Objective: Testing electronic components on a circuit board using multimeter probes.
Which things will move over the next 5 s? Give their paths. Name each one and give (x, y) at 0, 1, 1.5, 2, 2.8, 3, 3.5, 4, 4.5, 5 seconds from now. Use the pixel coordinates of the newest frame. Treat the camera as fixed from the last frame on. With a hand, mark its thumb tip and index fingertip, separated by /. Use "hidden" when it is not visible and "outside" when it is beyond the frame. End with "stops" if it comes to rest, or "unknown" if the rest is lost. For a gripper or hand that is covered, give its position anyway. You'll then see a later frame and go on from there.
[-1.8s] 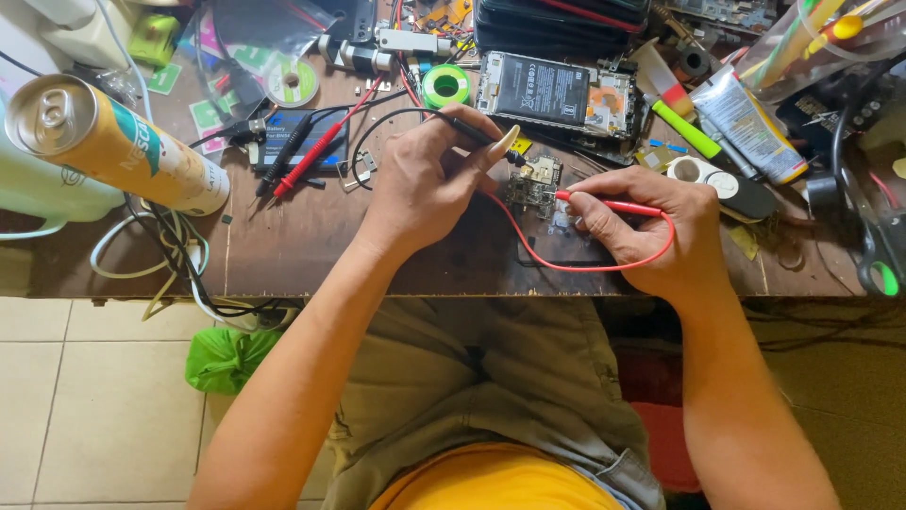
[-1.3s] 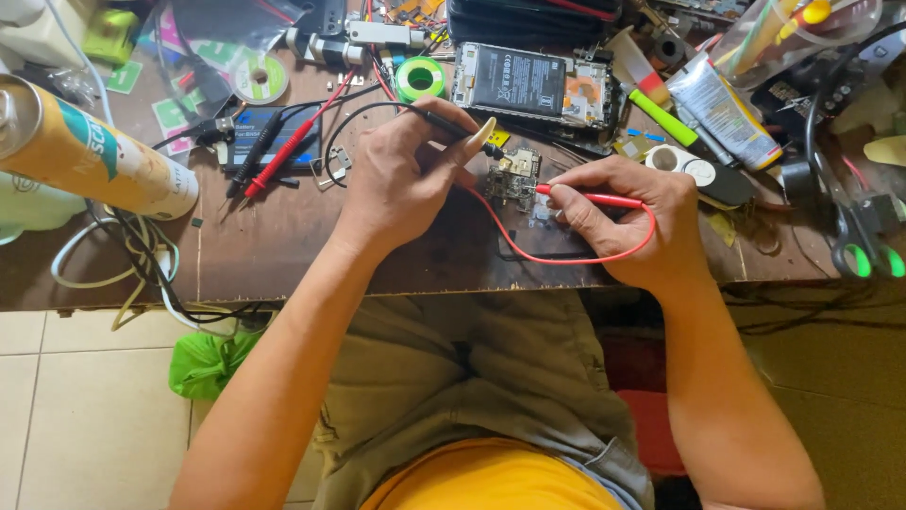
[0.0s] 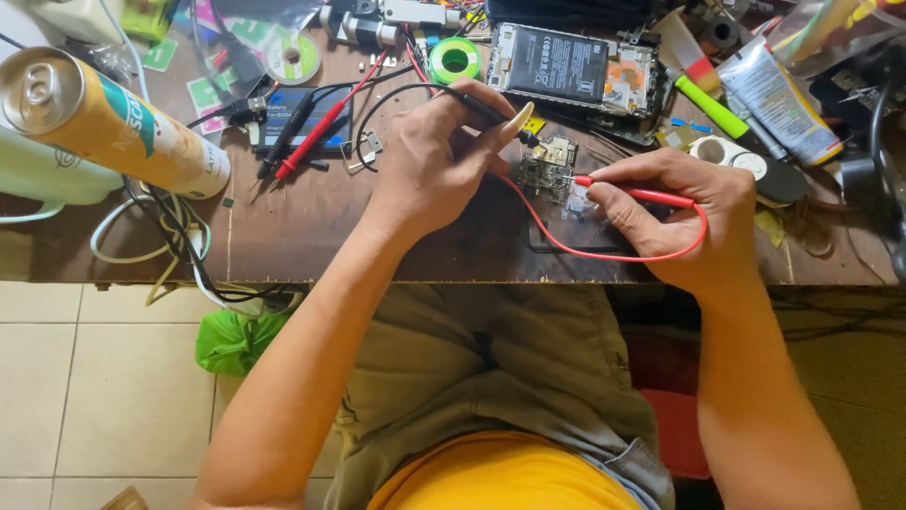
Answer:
red multimeter probe: (637, 193) (645, 189) (642, 189) (641, 190) (639, 191) (640, 190) (640, 190) (646, 184) (647, 179) (632, 167)
right hand: (592, 186)/(596, 174) (604, 177)/(607, 177) (601, 177)/(605, 179) (602, 179)/(605, 179) (600, 180)/(600, 180) (601, 180)/(602, 177) (599, 178)/(605, 179) (604, 171)/(608, 175) (606, 168)/(608, 164) (587, 160)/(592, 157)

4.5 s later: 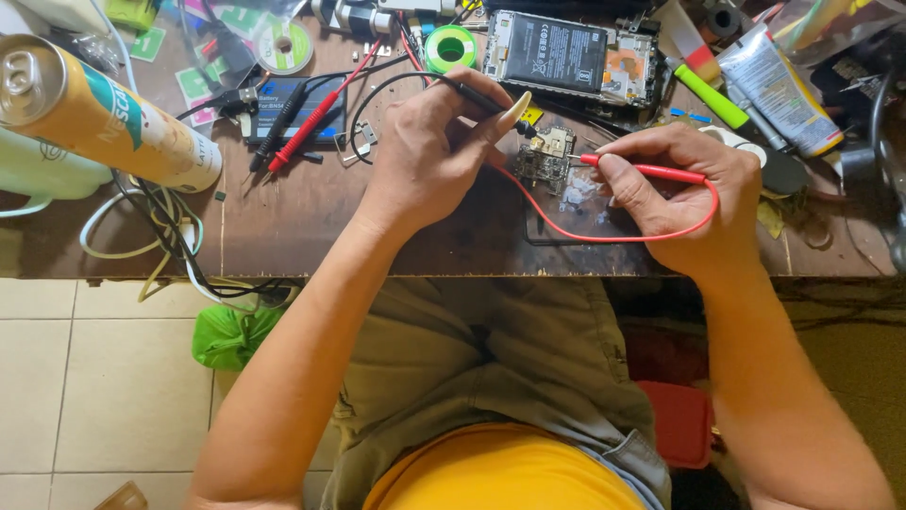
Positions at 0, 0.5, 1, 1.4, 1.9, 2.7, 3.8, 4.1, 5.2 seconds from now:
red multimeter probe: (646, 170) (630, 158) (617, 167) (614, 162) (613, 161) (614, 160) (621, 160) (621, 162) (621, 146)
black multimeter probe: (490, 103) (487, 98) (489, 103) (488, 104) (488, 101) (488, 103) (373, 62) (348, 30) (468, 116)
left hand: (513, 115)/(507, 124) (514, 112)/(508, 120) (510, 120)/(514, 106) (512, 121)/(513, 109) (512, 122)/(514, 105) (509, 118)/(510, 104) (388, 46)/(373, 65) (350, 22)/(351, 31) (494, 125)/(489, 132)
right hand: (604, 159)/(606, 155) (585, 151)/(590, 148) (573, 157)/(575, 145) (570, 155)/(572, 141) (567, 156)/(570, 139) (568, 155)/(571, 141) (576, 156)/(580, 152) (576, 159)/(578, 152) (575, 143)/(576, 139)

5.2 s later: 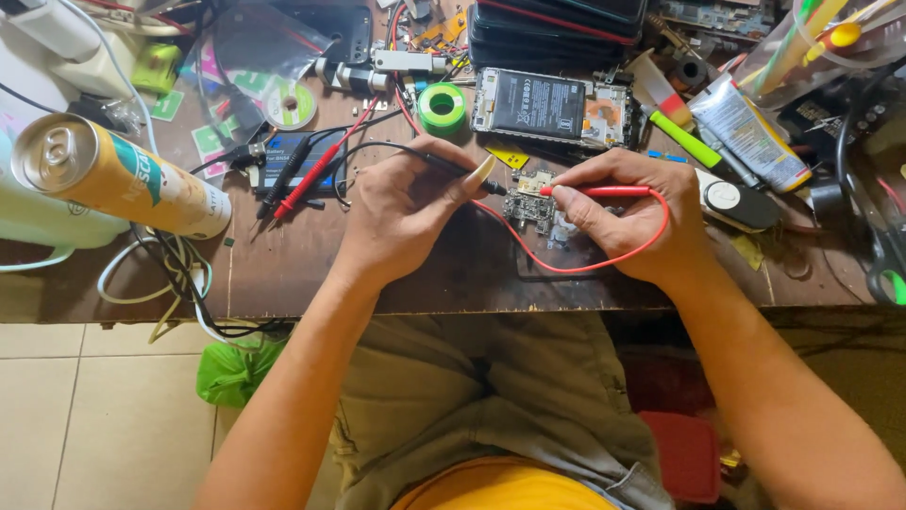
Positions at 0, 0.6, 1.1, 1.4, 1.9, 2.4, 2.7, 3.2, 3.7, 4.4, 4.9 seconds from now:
left hand: (480, 176)/(476, 182) (478, 184)/(487, 169) (481, 182)/(488, 167) (487, 186)/(491, 171) stops

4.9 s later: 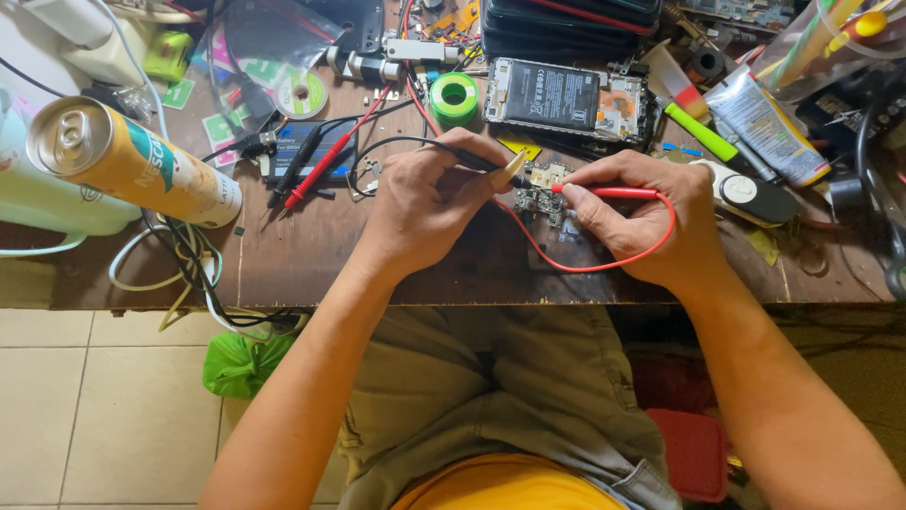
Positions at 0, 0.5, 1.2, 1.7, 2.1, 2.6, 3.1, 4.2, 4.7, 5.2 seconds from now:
red multimeter probe: (607, 191) (607, 190) (607, 191) (607, 192) (608, 192) (612, 171) (601, 170) stops
right hand: (566, 186)/(568, 175) (567, 186)/(569, 174) (565, 187)/(567, 174) (565, 188)/(567, 175) (567, 185)/(569, 174) (565, 175)/(568, 160) (562, 164)/(568, 175) stops

